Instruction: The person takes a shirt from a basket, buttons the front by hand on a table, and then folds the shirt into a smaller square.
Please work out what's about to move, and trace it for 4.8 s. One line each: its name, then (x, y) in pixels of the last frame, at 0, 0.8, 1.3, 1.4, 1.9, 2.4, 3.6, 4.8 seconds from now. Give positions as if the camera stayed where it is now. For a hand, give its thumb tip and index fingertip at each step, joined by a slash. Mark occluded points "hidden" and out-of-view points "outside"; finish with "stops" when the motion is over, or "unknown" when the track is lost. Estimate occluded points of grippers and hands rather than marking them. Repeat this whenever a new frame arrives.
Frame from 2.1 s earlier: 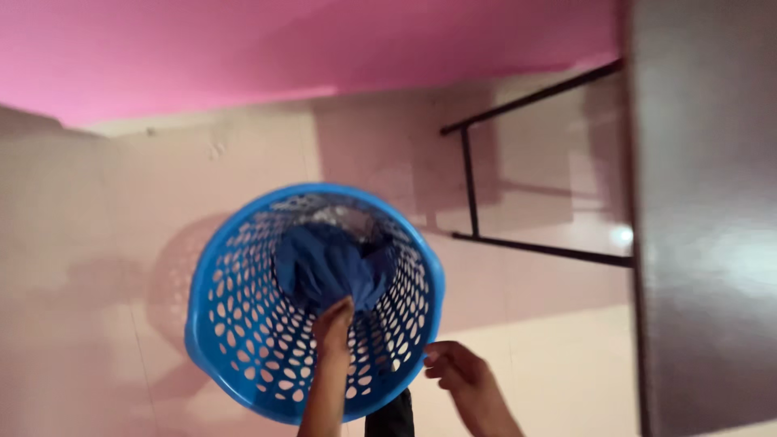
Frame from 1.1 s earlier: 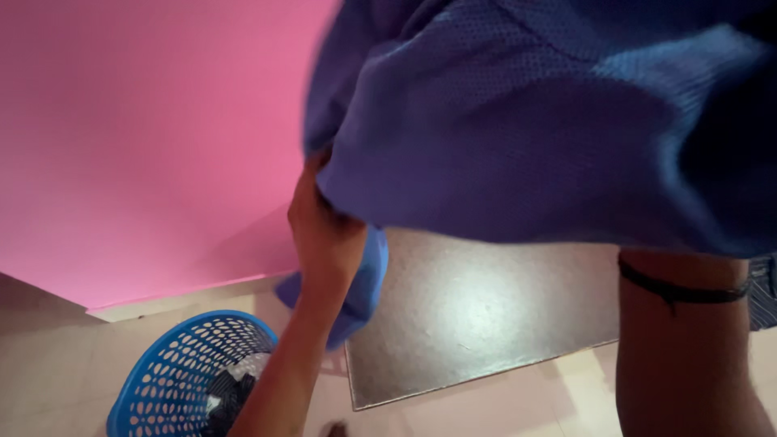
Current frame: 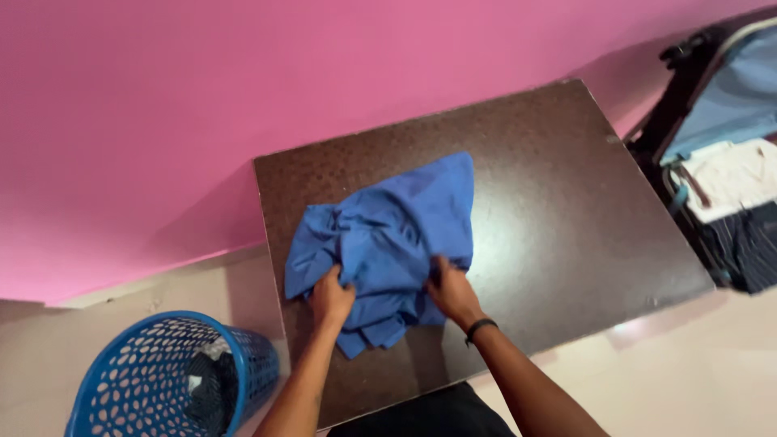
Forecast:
blue button-up shirt: (382, 249) (379, 262) (402, 273) (418, 257) (507, 124) (480, 87) (404, 288) (468, 260)
left hand: (353, 285)/(334, 262) (333, 329)/(323, 339) (390, 232)/(401, 205) (394, 172)/(414, 142) (437, 93)/(442, 76) outside (377, 339)/(364, 300) (453, 304)/(438, 262)
right hand: (428, 281)/(436, 257) (409, 317)/(404, 307) (434, 258)/(424, 166) (453, 212)/(425, 141) outside outside (428, 296)/(430, 276) (489, 246)/(495, 214)

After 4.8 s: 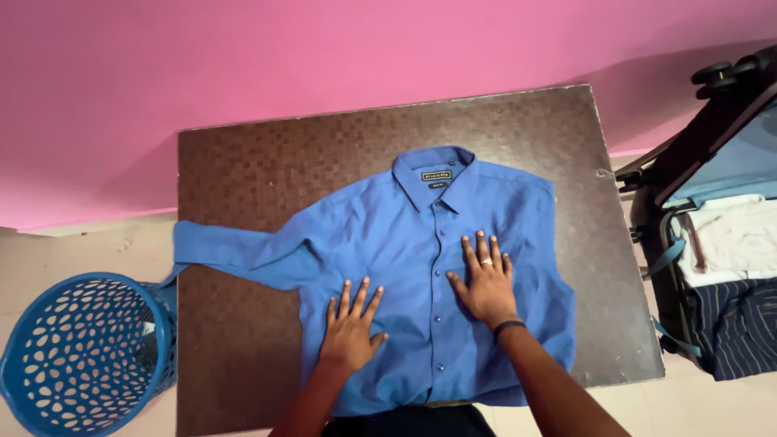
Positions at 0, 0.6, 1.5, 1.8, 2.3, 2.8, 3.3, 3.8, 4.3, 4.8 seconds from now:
blue button-up shirt: (427, 279) (436, 301) (419, 305) (423, 309) (430, 327) (423, 327) (417, 327) (423, 328) (433, 316) (429, 324)
left hand: (387, 336)/(381, 285) (401, 371)/(388, 314) (413, 256)/(405, 237) (416, 255)/(410, 250) (412, 275)/(402, 276) (413, 276)/(406, 266) (417, 281)/(418, 279) (422, 279)/(424, 278) (432, 269)/(431, 263) (425, 283)/(425, 286)
right hand: (449, 274)/(466, 236) (469, 307)/(467, 270) (428, 271)/(419, 236) (432, 277)/(419, 246) (434, 291)/(420, 267) (436, 297)/(427, 273) (431, 281)/(430, 279) (430, 280)/(428, 282) (436, 272)/(434, 272) (438, 286)/(437, 282)

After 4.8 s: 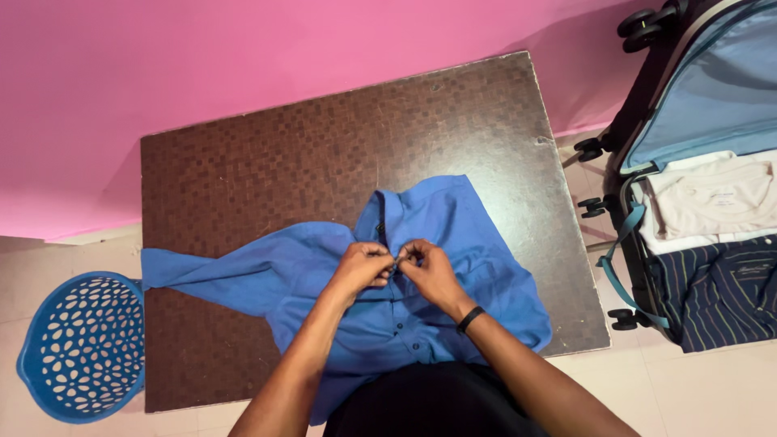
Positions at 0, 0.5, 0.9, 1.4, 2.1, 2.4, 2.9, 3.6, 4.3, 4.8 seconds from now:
left hand: (391, 258)/(393, 261) (395, 255)/(391, 248) (393, 269)/(384, 269) (393, 265)/(392, 256) (367, 206)/(370, 205) (386, 240)/(383, 240) (388, 242)/(386, 242) (390, 251)/(388, 251) (389, 247)/(383, 245) (387, 245)/(389, 251)
right hand: (400, 261)/(401, 257) (401, 257)/(400, 256) (401, 267)/(397, 264) (401, 263)/(395, 271) (390, 246)/(399, 240) (397, 243)/(405, 243) (410, 237)/(409, 236) (400, 253)/(399, 251) (397, 253)/(396, 248) (399, 248)/(396, 236)

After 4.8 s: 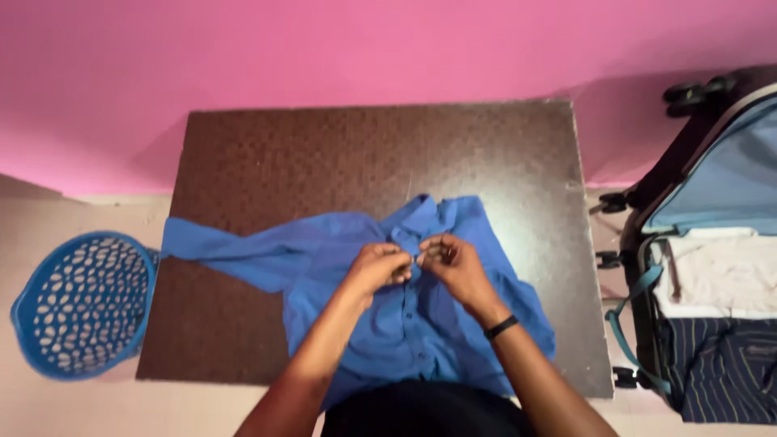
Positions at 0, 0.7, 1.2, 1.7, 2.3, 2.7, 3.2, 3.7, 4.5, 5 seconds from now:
blue button-up shirt: (408, 303) (412, 301) (414, 302) (414, 305) (417, 306) (416, 304) (392, 312) (401, 312) (413, 312) (391, 305)
left hand: (408, 254)/(409, 260) (411, 263)/(407, 256) (409, 234)/(400, 230) (420, 264)/(412, 261) (408, 274)/(413, 276) (415, 281)/(412, 278) (401, 224)/(403, 220) (416, 276)/(413, 274) (418, 281)/(415, 277) (400, 237)/(405, 235)
right hand: (421, 258)/(420, 246) (422, 262)/(424, 254) (436, 250)/(436, 249) (439, 249)/(430, 257) (426, 281)/(421, 273) (427, 284)/(427, 282) (421, 280)/(424, 283) (427, 276)/(433, 282) (434, 278)/(432, 276) (405, 282)/(414, 261)

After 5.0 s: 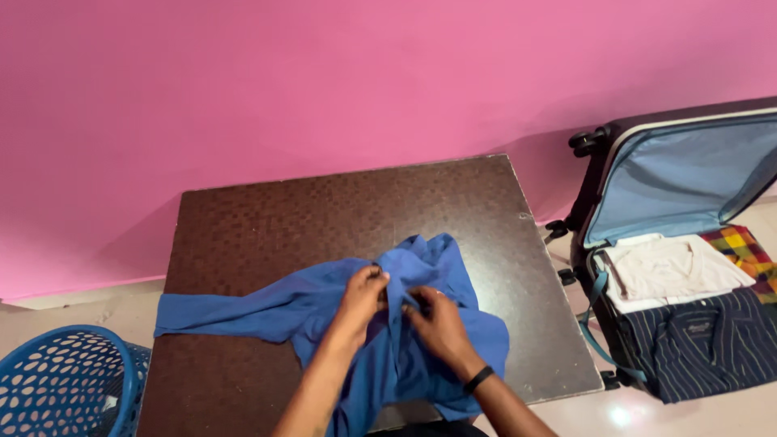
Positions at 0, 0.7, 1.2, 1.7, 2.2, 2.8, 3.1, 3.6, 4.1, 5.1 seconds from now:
blue button-up shirt: (391, 334) (386, 335) (384, 336) (386, 330) (384, 323) (374, 316) (368, 333) (371, 328) (374, 329) (380, 320)
left hand: (387, 275)/(390, 273) (386, 301)/(378, 297) (383, 305)/(388, 311) (388, 316)/(392, 320) (382, 303)/(378, 299) (372, 328)/(360, 297) (308, 292)/(307, 264) (370, 345)/(363, 328) (378, 348)/(377, 350) (368, 339)/(366, 338)
right hand: (403, 305)/(406, 288) (399, 287)/(398, 299) (410, 288)/(416, 277) (397, 319)/(398, 318) (384, 317)/(386, 303) (402, 263)/(394, 268) (416, 274)/(425, 260) (396, 368)/(390, 349) (386, 353)/(387, 353) (366, 352)/(368, 341)

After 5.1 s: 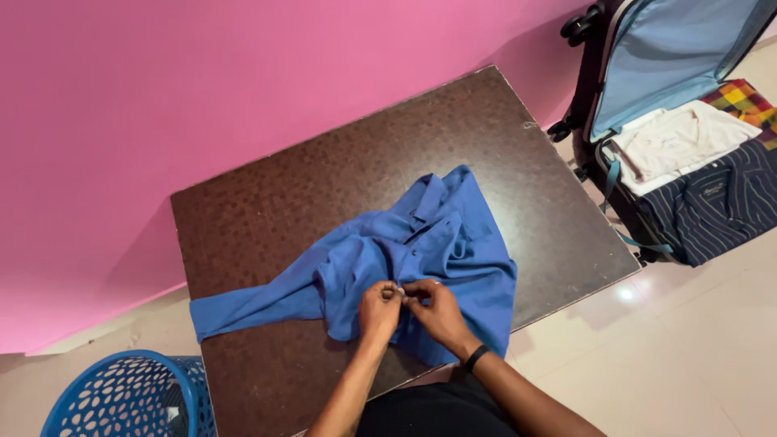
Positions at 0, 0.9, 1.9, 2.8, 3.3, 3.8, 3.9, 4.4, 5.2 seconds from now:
blue button-up shirt: (407, 267) (407, 266) (407, 269) (407, 271) (406, 269) (416, 276) (414, 277) (432, 275) (431, 261)
left hand: (400, 289)/(397, 289) (398, 296)/(397, 295) (409, 291)/(406, 290) (410, 288)/(404, 293) (406, 286)/(399, 287) (429, 292)/(412, 270) (417, 298)/(406, 261) (412, 286)/(401, 283) (384, 204)/(382, 205)
right hand: (405, 300)/(403, 289) (409, 291)/(405, 290) (421, 289)/(417, 289) (415, 294)/(410, 296) (411, 283)/(408, 285) (460, 276)/(465, 262) (497, 253)/(499, 246) (483, 219)/(493, 210) (473, 167)/(469, 175)

